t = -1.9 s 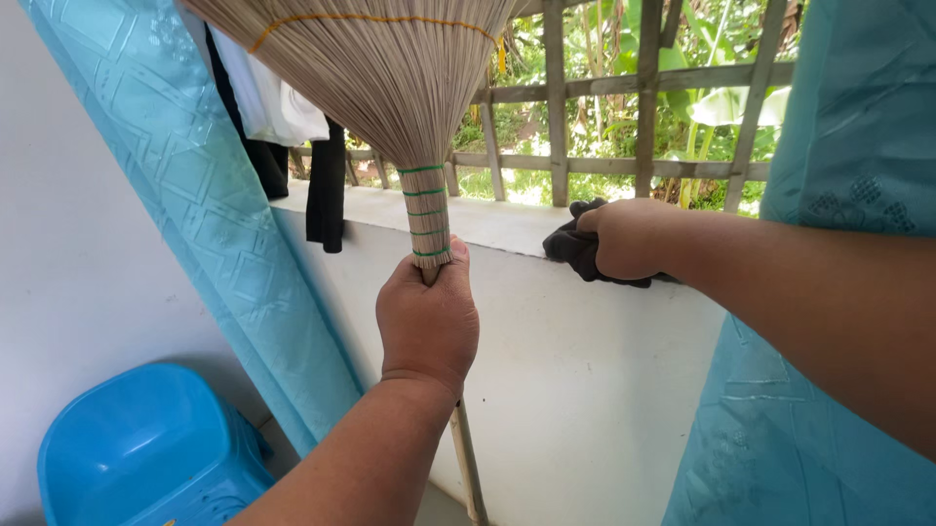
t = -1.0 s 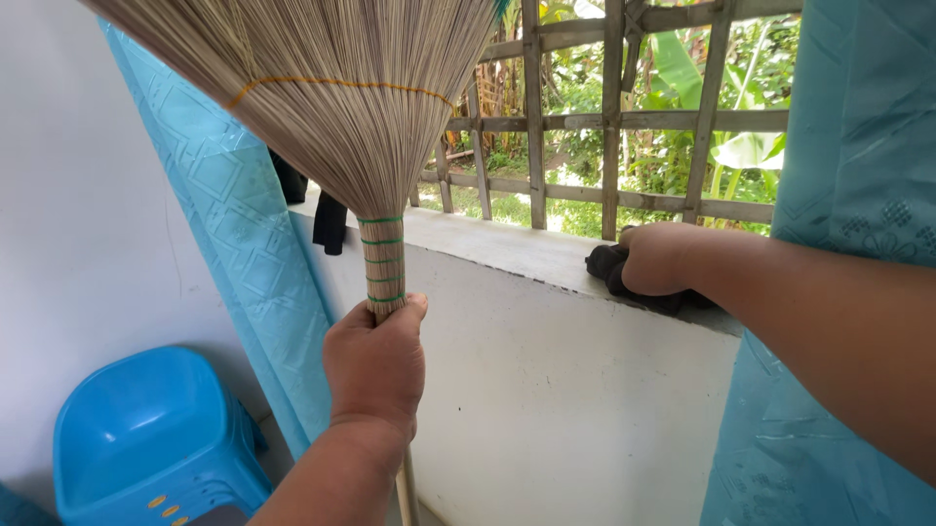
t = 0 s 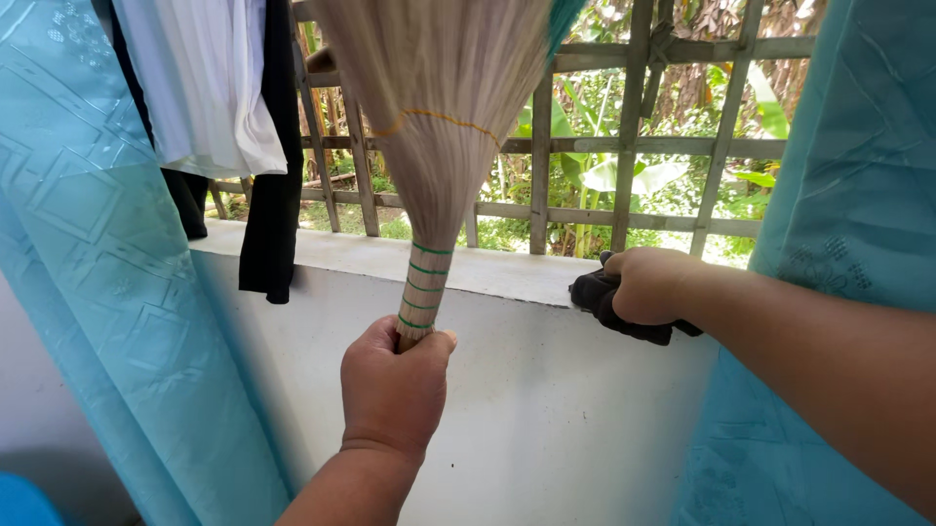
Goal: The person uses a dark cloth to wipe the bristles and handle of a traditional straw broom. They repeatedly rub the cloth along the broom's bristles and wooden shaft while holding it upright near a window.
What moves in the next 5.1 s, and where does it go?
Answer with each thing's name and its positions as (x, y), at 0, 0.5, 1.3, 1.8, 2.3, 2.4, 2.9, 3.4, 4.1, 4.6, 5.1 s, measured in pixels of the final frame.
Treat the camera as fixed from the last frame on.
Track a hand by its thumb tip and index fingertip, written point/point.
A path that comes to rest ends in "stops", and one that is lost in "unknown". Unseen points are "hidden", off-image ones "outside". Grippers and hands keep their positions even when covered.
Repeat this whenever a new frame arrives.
straw broom with magenta and teal tips: (436, 153) (416, 173) (284, 184) (295, 185) (370, 177) (376, 184) (374, 193) (323, 205) (351, 251) (222, 283) (266, 61)
dark cloth with white stripes: (608, 300) (608, 296) (552, 239) (522, 261) (596, 299) (605, 283) (595, 304) (635, 291) (531, 302) (537, 304) (573, 220)
left hand: (447, 334)/(439, 345) (423, 345)/(421, 359) (335, 364)/(330, 385) (350, 352)/(350, 373) (418, 342)/(414, 363) (424, 347)/(420, 368) (423, 354)/(419, 371) (406, 339)/(384, 338) (333, 378)/(320, 396) (233, 399)/(224, 418) (296, 206)/(324, 245)
right hand: (623, 296)/(606, 276) (620, 292)/(612, 281) (563, 236)/(552, 223) (530, 233)/(506, 208) (607, 280)/(576, 256) (618, 252)/(593, 229) (593, 290)/(569, 267) (645, 285)/(623, 263) (523, 283)/(503, 254) (532, 280)/(512, 252) (576, 189)/(556, 159)

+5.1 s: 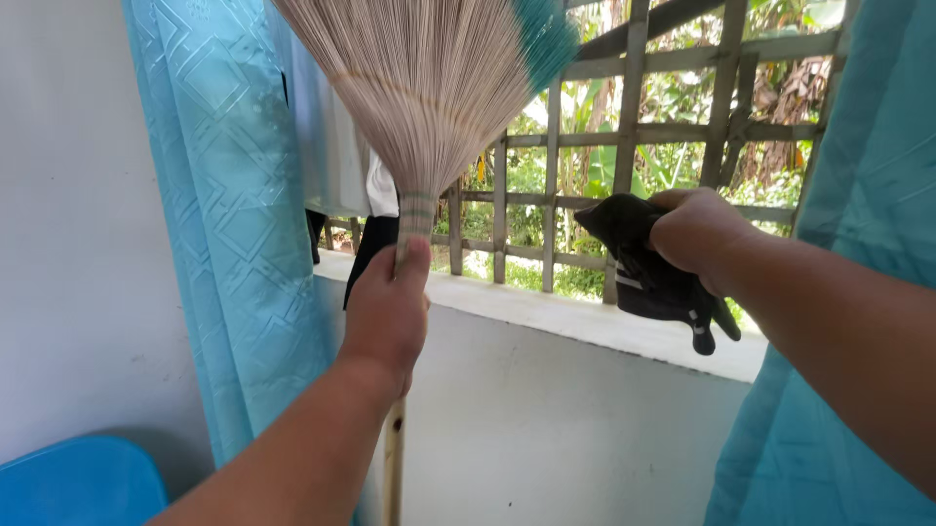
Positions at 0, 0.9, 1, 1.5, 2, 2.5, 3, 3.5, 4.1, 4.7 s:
straw broom with magenta and teal tips: (417, 131) (433, 221) (433, 164) (474, 109) (469, 254) (486, 269) (455, 252) (463, 351) (447, 394) (390, 361)
dark cloth with white stripes: (646, 267) (664, 296) (661, 294) (679, 294) (683, 296) (678, 302) (680, 293) (712, 318) (687, 320) (688, 328)
left hand: (422, 235)/(434, 267) (433, 322)/(422, 327) (441, 269)/(433, 275) (491, 207)/(478, 219) (483, 350)/(472, 363) (492, 364)/(478, 373) (475, 357)/(464, 368) (457, 439)/(444, 438) (419, 472)/(411, 476) (393, 478)/(387, 488)
right hand: (650, 240)/(633, 212) (664, 278)/(645, 251) (663, 275)/(647, 244) (679, 274)/(662, 245) (686, 279)/(666, 251) (680, 285)/(657, 260) (697, 277)/(669, 248) (755, 333)/(718, 305) (733, 336)/(697, 319) (723, 349)/(688, 329)

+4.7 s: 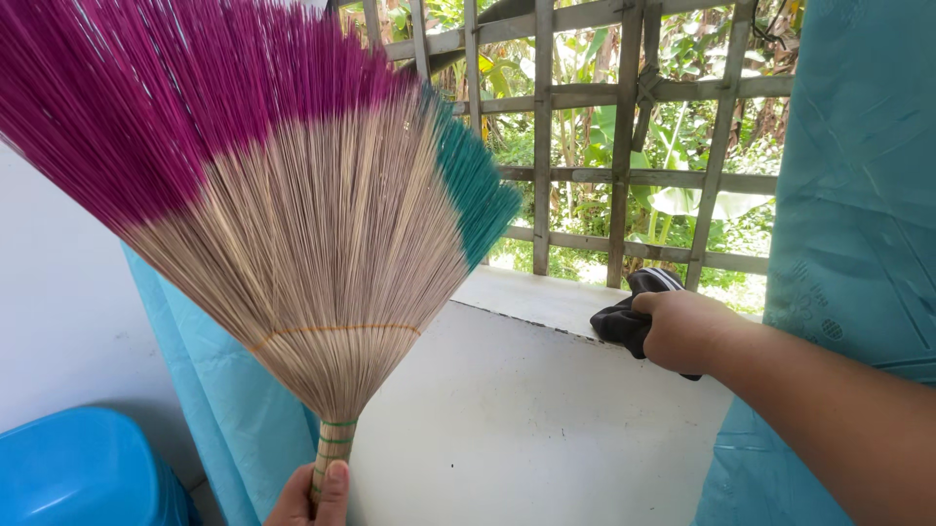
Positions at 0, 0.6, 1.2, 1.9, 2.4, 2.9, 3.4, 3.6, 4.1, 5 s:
straw broom with magenta and teal tips: (339, 351) (374, 248) (421, 200) (454, 195) (433, 196) (426, 188) (447, 187) (448, 188) (411, 198) (235, 233)
dark cloth with white stripes: (630, 317) (628, 317) (631, 306) (637, 315) (619, 305) (632, 308) (666, 314) (667, 316) (651, 311) (592, 329)
left hand: (338, 467)/(336, 475) (393, 374)/(411, 399) (453, 331)/(453, 351) (468, 327)/(468, 333) (456, 326)/(460, 329) (445, 307)/(454, 329) (459, 310)/(469, 330) (457, 310)/(470, 330) (429, 319)/(446, 341) (279, 363)/(308, 381)
right hand: (661, 339)/(632, 317) (650, 316)/(619, 292) (630, 288)/(617, 260) (629, 295)/(622, 268) (616, 281)/(611, 254) (629, 280)/(623, 255) (659, 285)/(653, 260) (660, 290)/(652, 262) (649, 282)/(649, 248) (595, 339)/(599, 298)

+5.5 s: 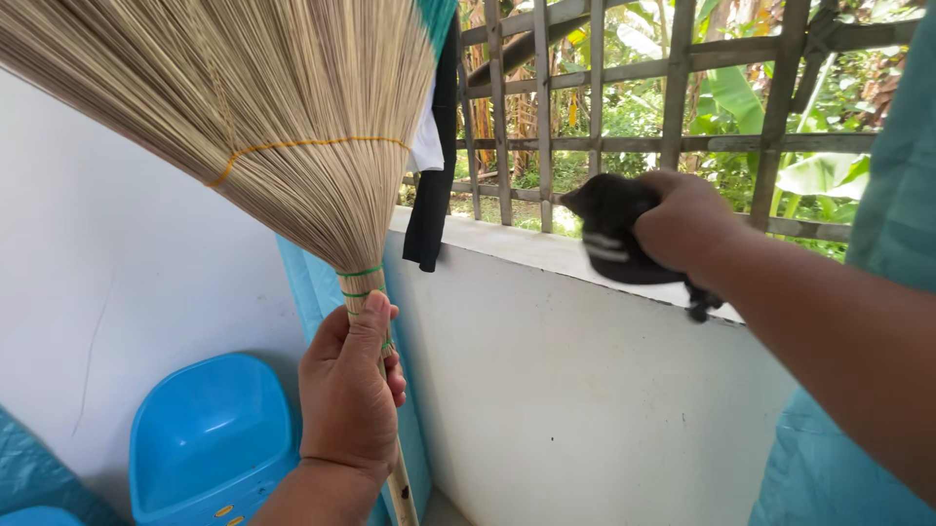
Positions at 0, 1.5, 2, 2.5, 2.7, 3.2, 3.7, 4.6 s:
straw broom with magenta and teal tips: (331, 175) (480, 189) (473, 197) (523, 73) (569, 19) (556, 289) (505, 197) (529, 279)
dark cloth with white stripes: (623, 234) (767, 241) (677, 235) (734, 295) stops
left hand: (374, 294)/(396, 320) (490, 301)/(502, 322) (473, 295)/(491, 326) (528, 185)/(538, 222) (573, 136)/(578, 176) (538, 361)/(537, 389) (506, 279)/(528, 317) (514, 349)/(518, 381)
right hand: (649, 227)/(624, 196) (797, 229)/(783, 203) (718, 227)/(695, 192) (765, 317)/(734, 284) (759, 316)/(728, 286) (763, 309)/(729, 275) (755, 311)/(727, 282) (774, 312)/(736, 280)

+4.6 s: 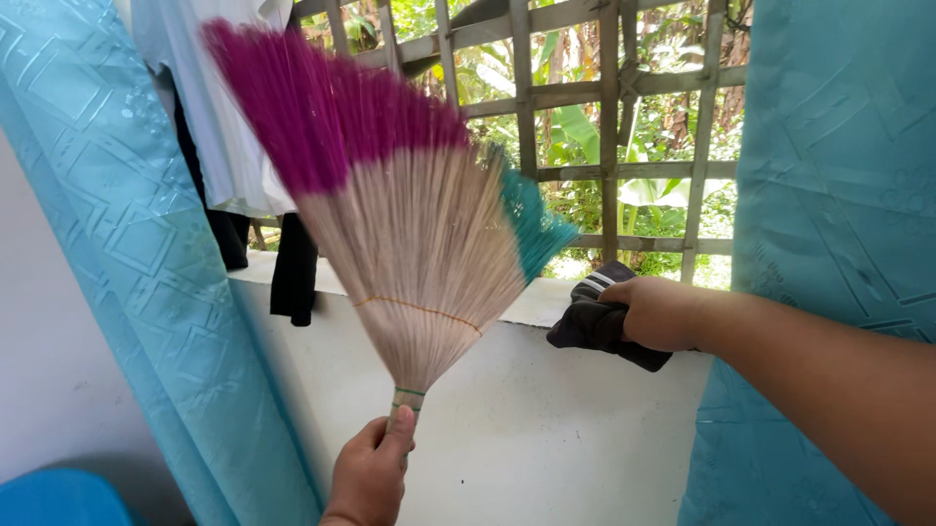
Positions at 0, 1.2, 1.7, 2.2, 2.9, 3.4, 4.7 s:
straw broom with magenta and teal tips: (415, 329) (402, 334) (368, 292) (410, 135) (397, 357) (364, 237) (383, 295)
left hand: (407, 407)/(415, 440) (396, 413)/(394, 444) (376, 380)/(398, 408) (428, 219)/(455, 257) (400, 443)/(396, 463) (388, 318)/(423, 352) (393, 380)/(418, 417)

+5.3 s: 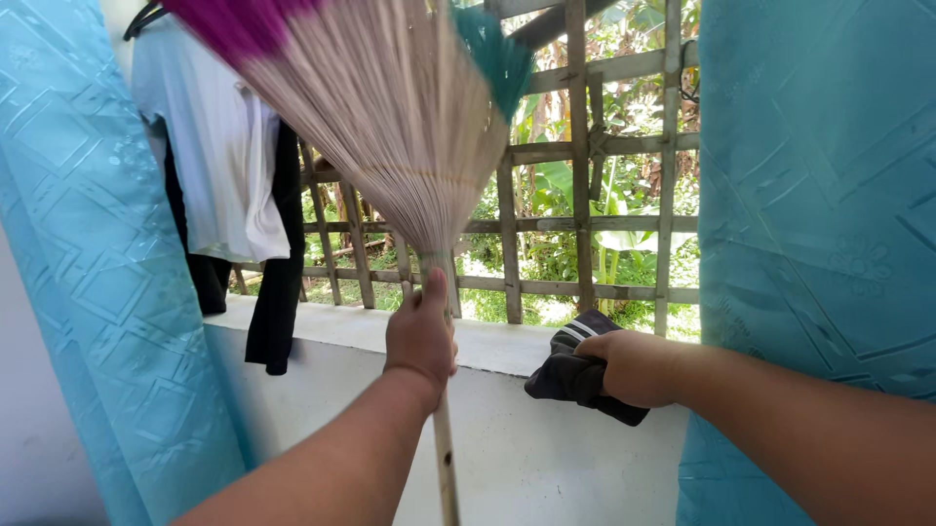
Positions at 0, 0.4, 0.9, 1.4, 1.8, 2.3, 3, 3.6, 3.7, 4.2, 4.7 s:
straw broom with magenta and teal tips: (421, 197) (419, 372) (398, 387) (296, 381) (386, 365) (266, 342) (207, 388) (275, 352) (276, 343) (308, 297) (369, 242)
dark cloth with white stripes: (579, 370) (575, 368) (574, 368) (581, 370) (580, 372) (578, 373) (580, 373) (589, 376) (590, 372) (596, 330) (634, 309)
left hand: (436, 272)/(451, 311) (408, 459)/(400, 492) (386, 487)/(385, 504) (277, 471)/(267, 512) (338, 442)/(313, 497) (251, 436)/(245, 479) (216, 484)/outside (280, 463)/(301, 497) (288, 449)/(313, 490) (337, 393)/(361, 426) (385, 337)/(407, 369)
right hand: (595, 387)/(573, 368) (595, 380)/(570, 361) (600, 380)/(568, 364) (615, 379)/(575, 363) (617, 381)/(578, 360) (618, 380)/(577, 358) (615, 387)/(578, 361) (629, 384)/(591, 359) (631, 379)/(595, 351) (613, 324)/(587, 300) (645, 301)/(624, 269)

